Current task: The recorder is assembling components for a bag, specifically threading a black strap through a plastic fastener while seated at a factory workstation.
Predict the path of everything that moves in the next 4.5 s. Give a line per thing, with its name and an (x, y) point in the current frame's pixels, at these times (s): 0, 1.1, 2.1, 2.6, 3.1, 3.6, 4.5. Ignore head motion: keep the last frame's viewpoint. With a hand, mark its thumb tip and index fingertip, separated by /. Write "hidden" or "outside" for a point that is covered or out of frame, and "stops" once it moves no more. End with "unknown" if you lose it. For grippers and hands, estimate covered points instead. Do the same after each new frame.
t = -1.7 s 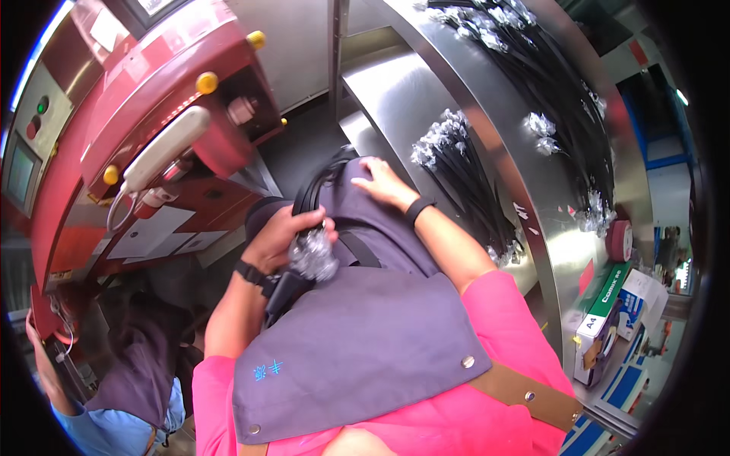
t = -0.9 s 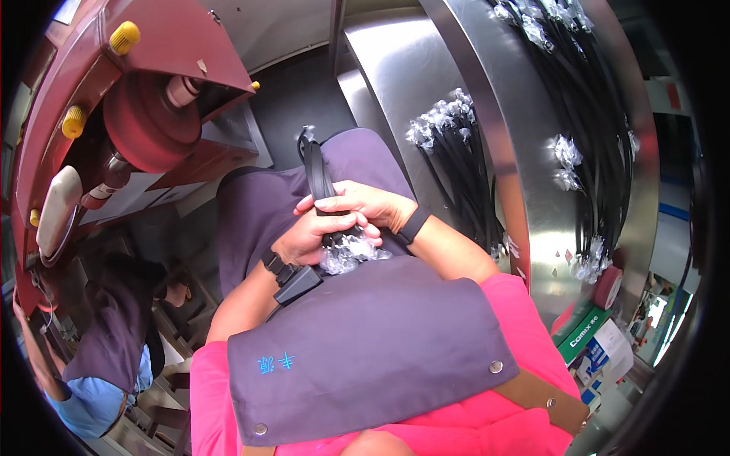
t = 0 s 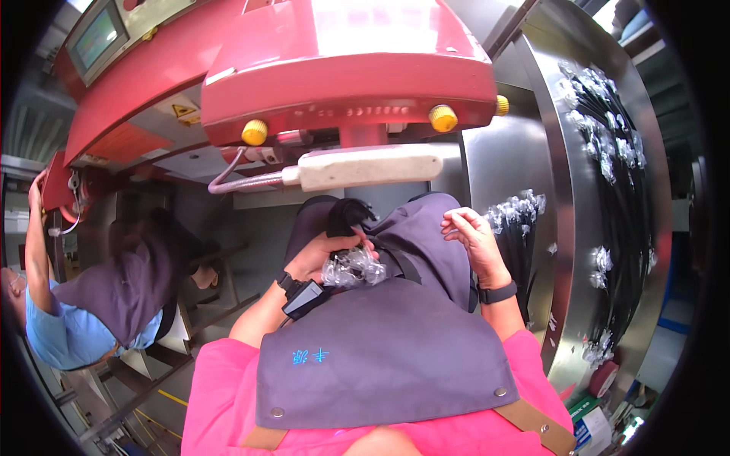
bundle of black straps with plastic-wrapped clasps: (348, 239) (354, 235) (346, 231) (347, 230) (353, 226) (356, 220) (359, 222)
white gooseneck work lamp: (370, 168) (370, 168) (375, 143) (377, 168) stops
left hand: (355, 240)/(363, 238) (365, 226)/(366, 215) (358, 225)/(360, 216) (361, 223)/(363, 214) (370, 223)/(372, 210) (372, 207)/(376, 198) (376, 214)/(381, 203)
right hand: (455, 215)/(445, 216) (405, 260)/(399, 227) (417, 177)/(418, 122) (421, 205)/(430, 170) (392, 233)/(392, 220) (405, 204)/(404, 195) (409, 208)/(411, 201)

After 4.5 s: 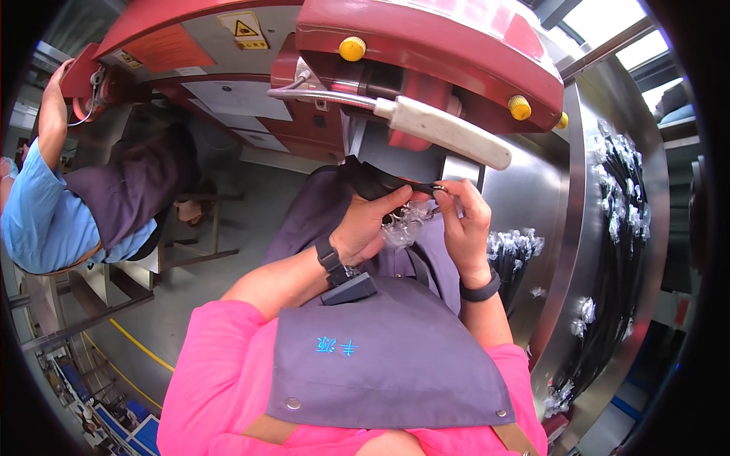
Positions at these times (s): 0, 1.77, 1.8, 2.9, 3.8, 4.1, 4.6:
bundle of black straps with plastic-wrapped clasps: (387, 192) (394, 175) (394, 175) (393, 207) (392, 179) (392, 174) (393, 171)
left hand: (407, 189)/(413, 180) (406, 162)/(418, 161) (406, 162)/(418, 161) (418, 219)/(423, 208) (409, 170)/(418, 166) (406, 164)/(416, 161) (407, 160)/(421, 161)
right hand: (439, 192)/(443, 187) (442, 162)/(435, 150) (442, 161)/(435, 149) (444, 224)/(446, 212) (440, 165)/(442, 157) (437, 159)/(439, 148) (438, 156)/(439, 144)

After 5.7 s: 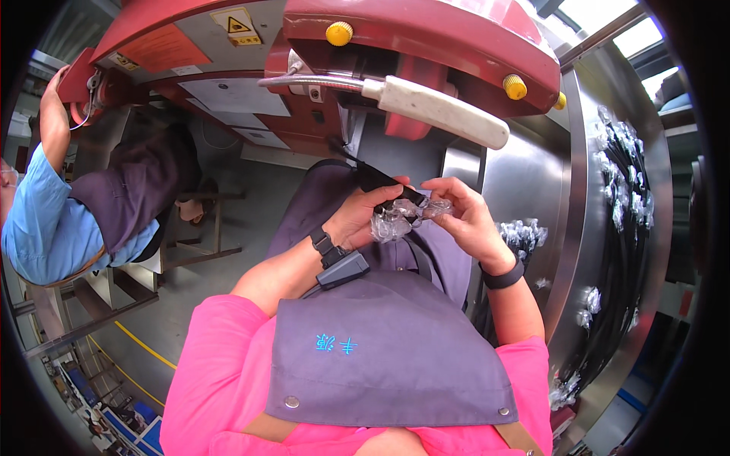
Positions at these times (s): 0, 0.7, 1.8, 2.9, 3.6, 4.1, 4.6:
bundle of black straps with plastic-wrapped clasps: (390, 193) (384, 188) (384, 164) (387, 161) (377, 185) (372, 181) (379, 174)
left hand: (398, 187)/(406, 181) (393, 186)/(397, 179) (395, 153)/(410, 155) (400, 150)/(416, 151) (400, 191)/(406, 179) (398, 186)/(403, 171) (394, 167)/(401, 159)
right hand: (430, 217)/(424, 189) (417, 211)/(425, 188) (432, 145)/(428, 143) (438, 142)/(433, 141) (437, 196)/(435, 181) (437, 191)/(443, 181) (433, 162)/(439, 159)

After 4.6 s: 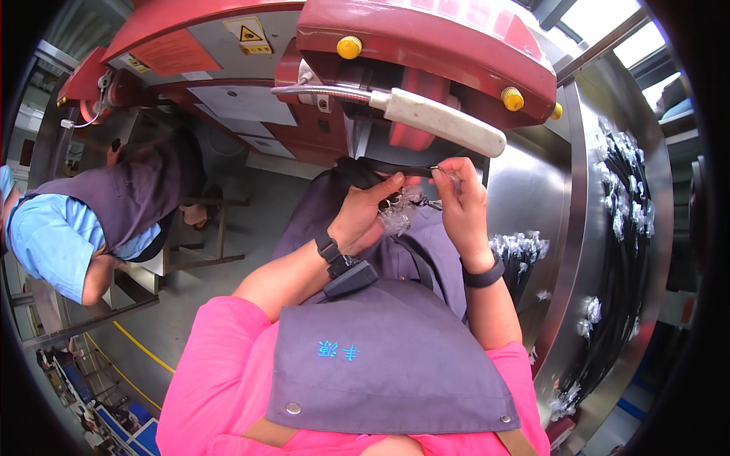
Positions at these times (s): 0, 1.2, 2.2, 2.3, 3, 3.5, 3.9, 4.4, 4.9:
bundle of black straps with plastic-wrapped clasps: (384, 184) (389, 168) (400, 200) (400, 200) (383, 201) (381, 192) (387, 182) (388, 173) (387, 175)
left hand: (399, 177)/(405, 170) (406, 161)/(415, 159) (414, 189)/(423, 196) (414, 190)/(423, 197) (399, 191)/(400, 182) (405, 194)/(409, 183) (404, 172)/(412, 166) (402, 163)/(417, 164) (402, 162)/(417, 163)
right hand: (437, 173)/(442, 170) (441, 152)/(442, 143) (457, 185)/(456, 187) (458, 185)/(457, 187) (439, 219)/(437, 219) (439, 201)/(438, 192) (439, 170)/(436, 168) (440, 153)/(436, 153) (436, 153)/(434, 152)

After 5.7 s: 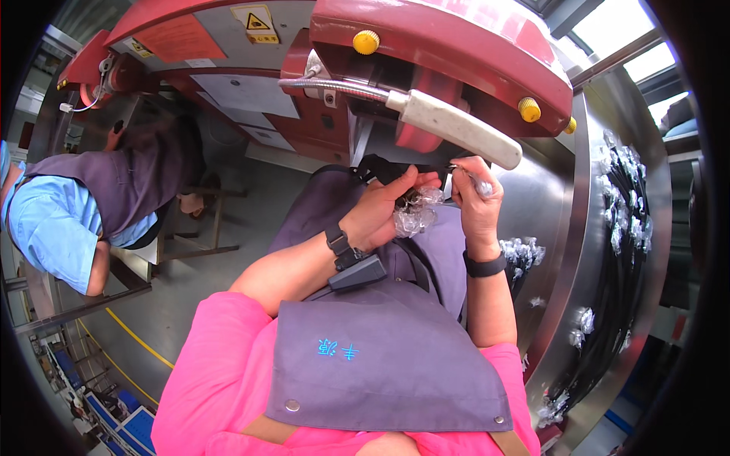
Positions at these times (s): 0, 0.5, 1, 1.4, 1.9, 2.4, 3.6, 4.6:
bundle of black straps with plastic-wrapped clasps: (397, 179) (399, 202) (387, 190) (388, 178) (386, 174) (383, 173) (385, 190) (384, 177)
left hand: (413, 167)/(428, 171) (412, 200)/(423, 200) (404, 189)/(409, 181) (399, 170)/(411, 169) (397, 164)/(409, 161) (398, 161)/(413, 162) (400, 181)/(409, 176) (399, 166)/(411, 164)
right hand: (454, 171)/(453, 165) (441, 230)/(428, 219) (446, 203)/(450, 194) (441, 168)/(440, 165) (440, 155)/(436, 151) (439, 153)/(439, 148) (444, 183)/(445, 180) (440, 155)/(437, 148)

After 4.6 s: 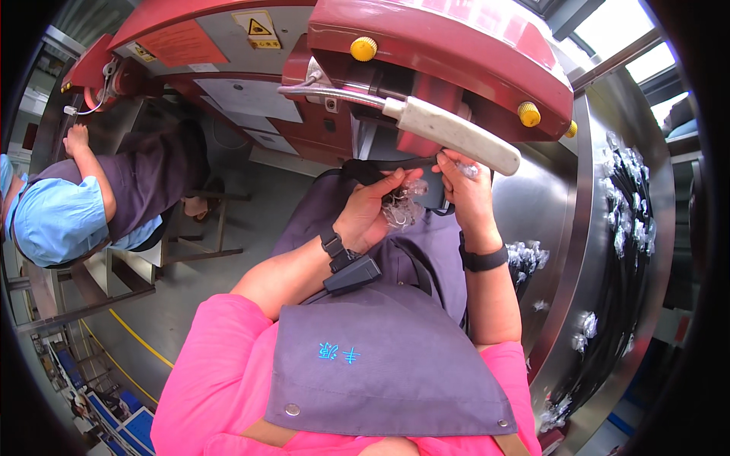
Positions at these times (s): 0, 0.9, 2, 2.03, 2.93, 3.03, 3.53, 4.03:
bundle of black straps with plastic-wrapped clasps: (386, 181) (406, 203) (390, 206) (390, 205) (392, 181) (392, 181) (392, 178) (396, 176)
left hand: (400, 170)/(413, 168) (420, 198)/(432, 204) (407, 198)/(416, 198) (406, 199)/(415, 198) (406, 169)/(421, 172) (406, 167)/(421, 170) (404, 165)/(416, 168) (411, 163)/(425, 165)
right hand: (441, 159)/(439, 152) (439, 196)/(456, 188) (415, 227)/(421, 214) (417, 226)/(421, 214) (444, 162)/(445, 160) (444, 160)/(444, 157) (441, 156)/(441, 154) (449, 157)/(449, 154)

